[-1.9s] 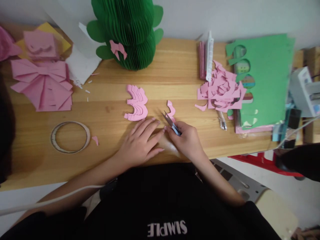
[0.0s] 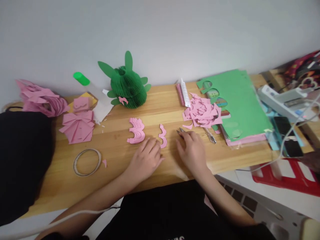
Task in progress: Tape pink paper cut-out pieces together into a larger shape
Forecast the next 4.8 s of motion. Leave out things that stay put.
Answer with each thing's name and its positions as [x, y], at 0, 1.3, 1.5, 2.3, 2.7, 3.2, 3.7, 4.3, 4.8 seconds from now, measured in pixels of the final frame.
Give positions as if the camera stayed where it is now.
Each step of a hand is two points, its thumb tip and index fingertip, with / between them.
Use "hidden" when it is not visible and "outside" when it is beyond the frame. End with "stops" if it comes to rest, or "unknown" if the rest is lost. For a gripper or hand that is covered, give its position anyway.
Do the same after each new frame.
pink 3-shaped paper cut-out: [163, 136] [160, 137] [161, 137] [165, 140] [168, 140] [166, 135] [169, 132] [171, 135] [171, 134]
left hand: [162, 156]/[160, 148] [157, 145]/[154, 135] [157, 146]/[158, 138] [164, 124]/[166, 131] [164, 124]/[166, 127] [163, 127]/[172, 121] [166, 134]/[180, 125] [168, 137]/[185, 129] [167, 138]/[184, 131]
right hand: [178, 139]/[179, 135] [159, 128]/[153, 128] [160, 128]/[155, 128] [168, 133]/[165, 124] [173, 131]/[172, 128] [175, 130]/[170, 128] [178, 137]/[170, 131] [180, 139]/[174, 133] [180, 139]/[172, 132]

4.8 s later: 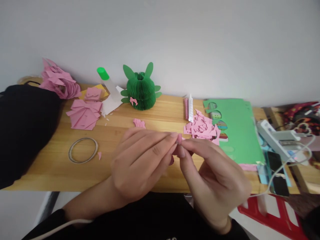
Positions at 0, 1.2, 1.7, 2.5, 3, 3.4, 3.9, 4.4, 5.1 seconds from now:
pink 3-shaped paper cut-out: [177, 146] [164, 143] [163, 142] [164, 134] [164, 133] [164, 130] [171, 111] [176, 104] [178, 105]
left hand: [170, 148]/[186, 145] [105, 101]/[109, 101] [101, 103]/[102, 105] [161, 116]/[166, 118] [162, 114]/[167, 120] [160, 110]/[164, 115] [152, 96]/[155, 90] [169, 110]/[172, 112] [166, 113]/[175, 114]
right hand: [180, 151]/[177, 144] [170, 135]/[169, 134] [167, 134]/[167, 134] [170, 115]/[169, 115] [170, 115]/[171, 116] [176, 117]/[172, 116] [174, 117]/[173, 117] [178, 119]/[174, 116] [178, 123]/[174, 118]

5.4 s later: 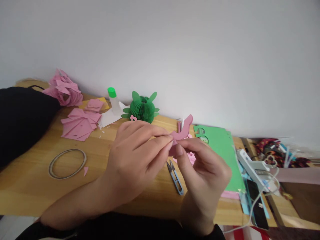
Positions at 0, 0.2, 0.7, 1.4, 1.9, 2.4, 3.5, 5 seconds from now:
pink 3-shaped paper cut-out: [178, 136] [177, 136] [177, 137] [182, 137] [184, 139] [175, 144] [175, 132] [205, 137]
left hand: [167, 141]/[173, 143] [167, 140]/[173, 145] [167, 140]/[174, 146] [98, 123]/[98, 126] [100, 124]/[94, 128] [169, 140]/[169, 153] [165, 131]/[167, 131] [173, 147]/[180, 147]
right hand: [176, 149]/[174, 147] [176, 148]/[175, 147] [177, 149]/[175, 148] [183, 146]/[183, 145] [185, 149]/[185, 149] [179, 149]/[178, 149] [166, 154]/[168, 163] [179, 152]/[176, 156]

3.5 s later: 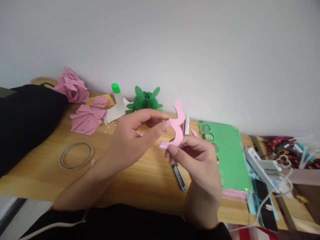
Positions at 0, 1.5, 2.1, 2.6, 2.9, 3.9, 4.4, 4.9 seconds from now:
pink 3-shaped paper cut-out: [176, 125] [207, 129] [208, 129] [206, 128] [185, 127] [152, 159] stops
left hand: [166, 123]/[168, 124] [174, 140]/[181, 139] [174, 138]/[180, 138] [171, 137]/[178, 140] [117, 125]/[119, 129] [98, 126]/[95, 130] [98, 126]/[100, 127] [100, 124]/[102, 122]
right hand: [167, 147]/[168, 156] [180, 145]/[177, 149] [182, 145]/[177, 147] [180, 145]/[178, 149] [170, 146]/[170, 154] [151, 169]/[146, 173] [150, 169]/[147, 174] [150, 168]/[149, 177]

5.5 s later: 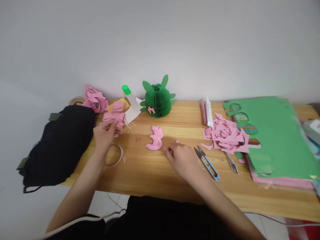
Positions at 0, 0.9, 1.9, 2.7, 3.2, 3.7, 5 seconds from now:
pink 3-shaped paper cut-out: [178, 142] [178, 142] [178, 142] [178, 142] [178, 153] [179, 151] [195, 136]
pink 3-shaped paper cut-out: hidden [157, 139] [160, 170] [151, 145] [193, 149] [192, 148] [211, 138]
left hand: [119, 121]/[119, 123] [144, 143]/[145, 140] [157, 157]/[157, 159] [151, 157]/[150, 155] [172, 164]/[175, 159] [174, 162]/[175, 162] [194, 165]/[199, 158]
right hand: [166, 149]/[169, 155] [160, 142]/[161, 142] [167, 162]/[160, 156] [162, 146]/[161, 143] [191, 158]/[192, 167] [190, 157]/[188, 163] [206, 158]/[204, 157]

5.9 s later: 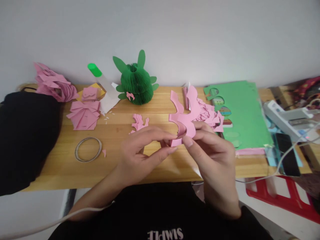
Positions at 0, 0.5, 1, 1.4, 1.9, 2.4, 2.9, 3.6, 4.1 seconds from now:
pink 3-shaped paper cut-out: [175, 117] [177, 118] [179, 118] [178, 118] [178, 118] [175, 117] [177, 118] [184, 121] [186, 121]
pink 3-shaped paper cut-out: [190, 117] [192, 118] [194, 119] [195, 121] [194, 121] [183, 117] [181, 118] [188, 122] [190, 122]
left hand: [175, 148]/[180, 141] [176, 149]/[182, 143] [175, 149]/[184, 142] [176, 149]/[184, 141] [173, 148]/[181, 143] [170, 142]/[174, 137] [169, 138]/[176, 141] [171, 148]/[180, 144] [171, 142]/[177, 123]
right hand: [183, 139]/[180, 141] [183, 140]/[180, 141] [183, 141]/[180, 143] [179, 145]/[178, 141] [180, 144]/[178, 141] [175, 137]/[177, 137] [178, 137]/[180, 136] [189, 137]/[193, 139] [190, 136]/[196, 138]

